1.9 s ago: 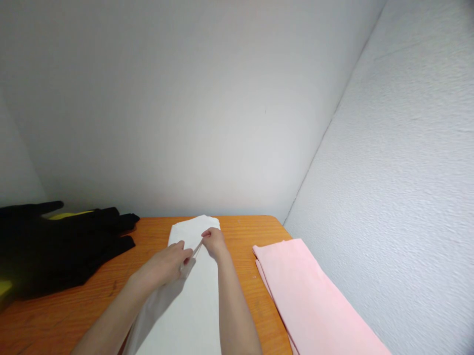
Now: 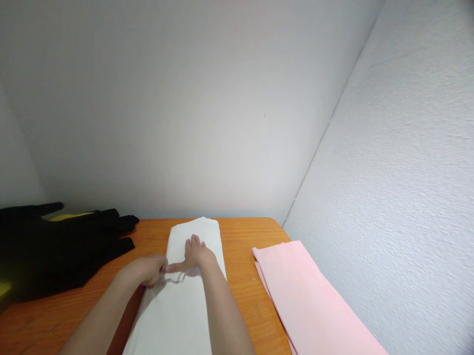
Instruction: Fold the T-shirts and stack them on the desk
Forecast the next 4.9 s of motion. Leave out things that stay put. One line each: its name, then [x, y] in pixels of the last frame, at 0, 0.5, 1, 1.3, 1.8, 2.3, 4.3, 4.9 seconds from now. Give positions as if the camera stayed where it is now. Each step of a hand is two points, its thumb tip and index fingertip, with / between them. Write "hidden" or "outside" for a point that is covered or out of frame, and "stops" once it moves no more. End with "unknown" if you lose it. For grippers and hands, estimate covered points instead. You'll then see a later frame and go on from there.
white T-shirt: [181, 294] [181, 297] [183, 326] [183, 326] [183, 326] [183, 326] outside outside
left hand: [148, 285]/[160, 278] [151, 291]/[157, 284] [162, 281]/[166, 267] [156, 296]/[166, 277] outside/[179, 316] outside/[162, 331] unknown
right hand: [167, 274]/[187, 239] [166, 284]/[187, 240] [167, 282]/[187, 239] [160, 310]/[174, 268] outside/[183, 321] outside outside [229, 288]/[232, 289]

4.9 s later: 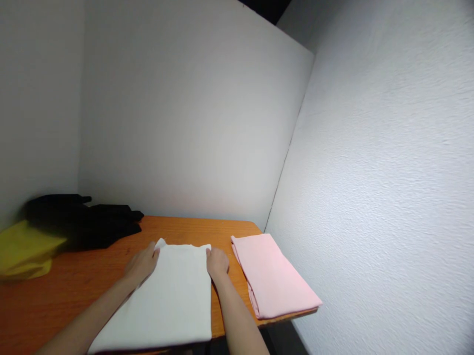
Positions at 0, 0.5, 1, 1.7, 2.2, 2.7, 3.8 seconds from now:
white T-shirt: [170, 296] [170, 301] [170, 301] [170, 301] [167, 315] [188, 305] [279, 274]
left hand: [157, 248]/[157, 242] [169, 271]/[169, 254] [169, 288]/[173, 272] [166, 294]/[164, 283] [160, 269]/[146, 275] [180, 256]/[168, 262] [277, 286]/[266, 269]
right hand: [209, 249]/[212, 256] [185, 269]/[198, 254] [169, 295]/[183, 272] [182, 302]/[184, 289] [208, 324]/[225, 314] [225, 319]/[226, 307] [305, 288]/[307, 281]

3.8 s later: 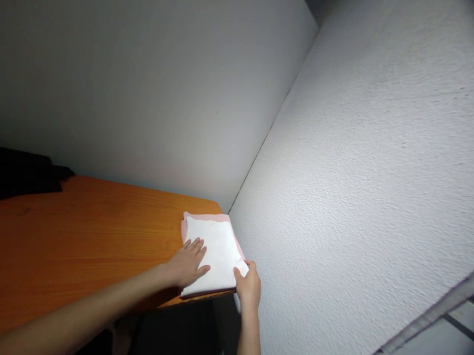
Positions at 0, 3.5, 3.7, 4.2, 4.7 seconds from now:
white T-shirt: [213, 256] [61, 291] stops
left hand: [210, 267]/[207, 250] outside outside [26, 221]/[15, 229] outside

